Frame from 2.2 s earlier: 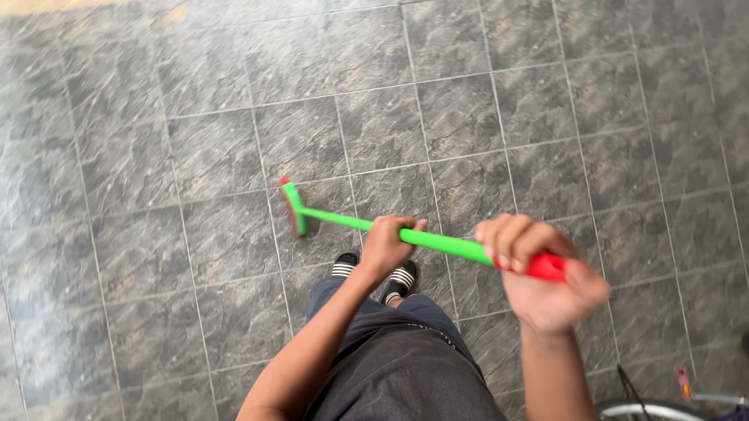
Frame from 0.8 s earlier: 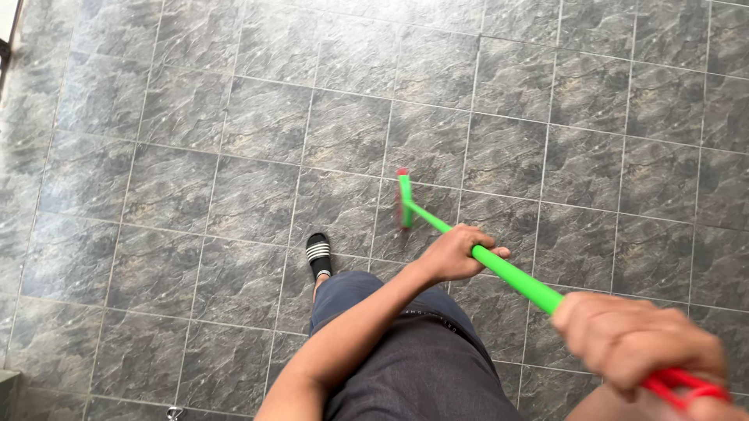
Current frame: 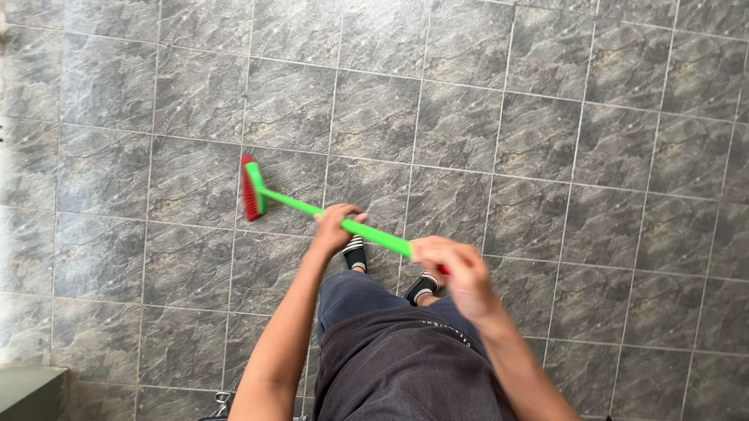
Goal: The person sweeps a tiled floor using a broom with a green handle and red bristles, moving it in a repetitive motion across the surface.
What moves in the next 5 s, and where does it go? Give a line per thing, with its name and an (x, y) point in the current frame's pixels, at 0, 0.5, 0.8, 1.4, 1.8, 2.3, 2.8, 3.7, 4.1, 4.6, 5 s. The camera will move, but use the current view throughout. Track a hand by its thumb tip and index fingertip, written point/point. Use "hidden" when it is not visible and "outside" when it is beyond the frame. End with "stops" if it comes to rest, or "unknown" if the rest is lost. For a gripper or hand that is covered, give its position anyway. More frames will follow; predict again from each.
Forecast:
green broom with red bristles: (350, 226) (428, 219) (407, 216) (215, 205) (227, 181) (344, 185) (358, 189) (456, 144) (251, 49) (146, 46) outside
left hand: (366, 217)/(361, 217) (460, 218)/(447, 219) (442, 216)/(416, 218) (238, 200)/(228, 200) (259, 172)/(260, 172) (388, 181)/(385, 180) (369, 180)/(365, 182) (484, 167)/(471, 170) (299, 80)/(294, 94) (189, 70)/(186, 71) (322, 48)/(325, 52)
right hand: (432, 250)/(418, 264) (437, 319)/(457, 328) (623, 360)/(578, 360) (277, 199)/(265, 219) (240, 202)/(245, 221) (352, 310)/(384, 301) (467, 178)/(466, 215) (479, 228)/(519, 225) outside/(392, 36) (150, 34)/(154, 50) outside

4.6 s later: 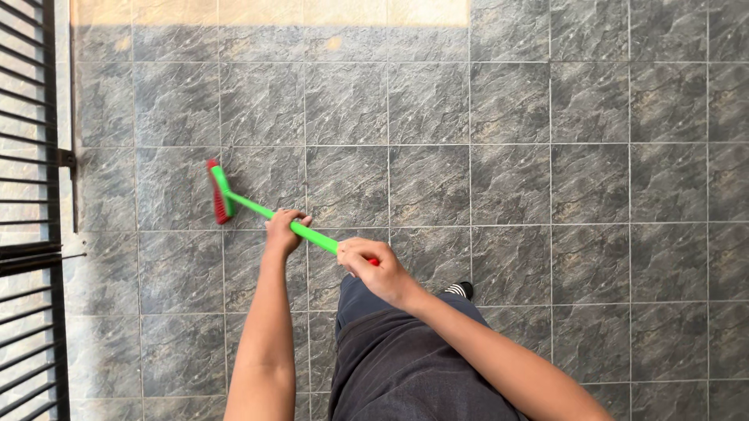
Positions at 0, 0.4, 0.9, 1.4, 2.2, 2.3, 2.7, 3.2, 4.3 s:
green broom with red bristles: (298, 228) (441, 212) (538, 271) (418, 242) (600, 260) (617, 257) (587, 207) (345, 124) (543, 101)
left hand: (310, 218)/(305, 217) (461, 213)/(459, 211) (555, 278)/(532, 273) (422, 239)/(410, 238) (587, 260)/(581, 260) (602, 260)/(592, 256) (587, 218)/(566, 220) (349, 142)/(343, 143) (543, 152)/(525, 154)
right hand: (346, 256)/(350, 270) (496, 268)/(512, 294) outside (550, 254)/(545, 281) (598, 313)/(613, 326) (613, 319)/(635, 333) outside (421, 116)/(418, 138) (665, 152)/(657, 175)

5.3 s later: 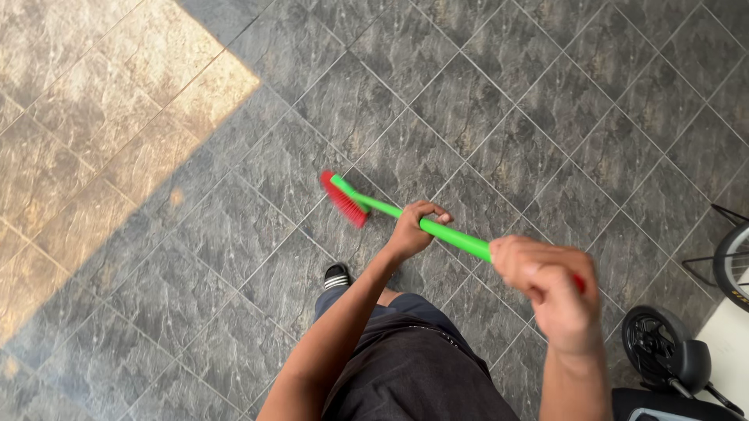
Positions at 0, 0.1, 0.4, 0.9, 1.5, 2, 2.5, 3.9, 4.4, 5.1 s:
green broom with red bristles: (428, 226) (440, 206) (451, 187) (344, 227) (146, 243) (125, 201) (187, 123) (255, 139) (350, 37) (291, 80)
left hand: (448, 221)/(445, 221) (456, 200)/(455, 200) (460, 188)/(452, 187) (358, 219)/(351, 223) (185, 236)/(184, 243) (175, 200)/(178, 203) (259, 133)/(269, 140) (299, 158)/(300, 164) (383, 73)/(380, 76) (296, 119)/(298, 120)
right hand: (536, 268)/(548, 297) (486, 273)/(495, 295) (463, 301)/(484, 299) (480, 169)/(483, 201) (184, 173)/(204, 193) (143, 160)/(155, 185) (140, 96)/(161, 126) (304, 84)/(317, 118) (277, 46)/(303, 58) outside/(387, 7)

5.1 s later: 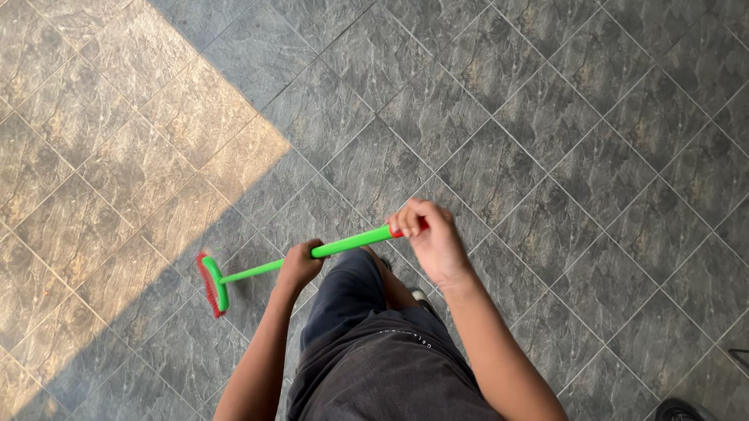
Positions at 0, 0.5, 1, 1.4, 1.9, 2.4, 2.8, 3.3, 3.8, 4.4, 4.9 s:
green broom with red bristles: (320, 250) (360, 248) (441, 222) (417, 242) (305, 234) (385, 110) (437, 52) (437, 96) (453, 80) (456, 297) (445, 238)
left hand: (323, 252)/(325, 252) (374, 245)/(374, 246) (464, 220)/(461, 223) (435, 241)/(427, 242) (315, 238)/(314, 237) (413, 138)/(410, 141) (463, 100)/(445, 105) (451, 142)/(425, 148) (461, 115)/(457, 110) (429, 323)/(434, 322) (441, 246)/(449, 231)
right hand: (415, 204)/(420, 233) (439, 232)/(461, 260) (404, 333)/(439, 346) (701, 304)/(607, 320) (383, 174)/(390, 203) (435, 104)/(441, 139) (449, 76)/(455, 109) (560, 74)/(519, 111) (398, 95)/(409, 126) (561, 336)/(541, 376) (408, 307)/(404, 329)

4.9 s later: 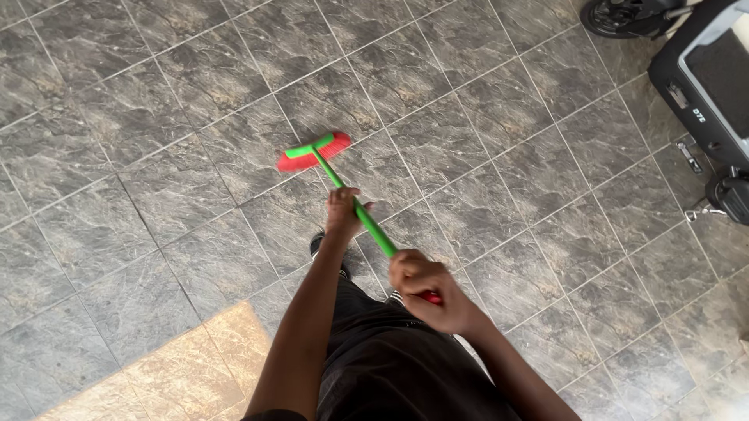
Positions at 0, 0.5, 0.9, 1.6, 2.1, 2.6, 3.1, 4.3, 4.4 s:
green broom with red bristles: (362, 214) (453, 222) (555, 330) (476, 181) (381, 64) (553, 126) (601, 210) (626, 151) (653, 193)
left hand: (374, 205)/(362, 193) (450, 208)/(436, 214) (530, 324)/(518, 323) (467, 195)/(455, 193) (381, 96)/(374, 64) (536, 159)/(526, 172) (571, 236)/(560, 240) (577, 180)/(582, 185) (600, 224)/(603, 226)
right hand: (401, 297)/(421, 304) (701, 364)/(654, 356) outside (612, 259)/(599, 275) (428, 79)/(433, 108) outside (748, 258)/(747, 271) outside outside

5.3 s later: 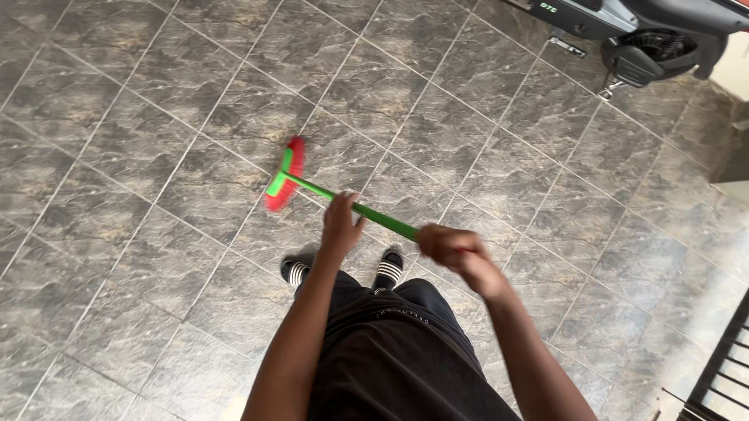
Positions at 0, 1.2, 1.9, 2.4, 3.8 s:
green broom with red bristles: (363, 210) (430, 207) (207, 114) (194, 45) (262, 10)
left hand: (364, 217)/(355, 193) (445, 218)/(446, 221) (239, 134)/(221, 111) (256, 77)/(259, 80) (282, 40)/(270, 35)
right hand: (451, 256)/(457, 269) (478, 258)/(494, 267) (243, 120)/(235, 134) outside outside

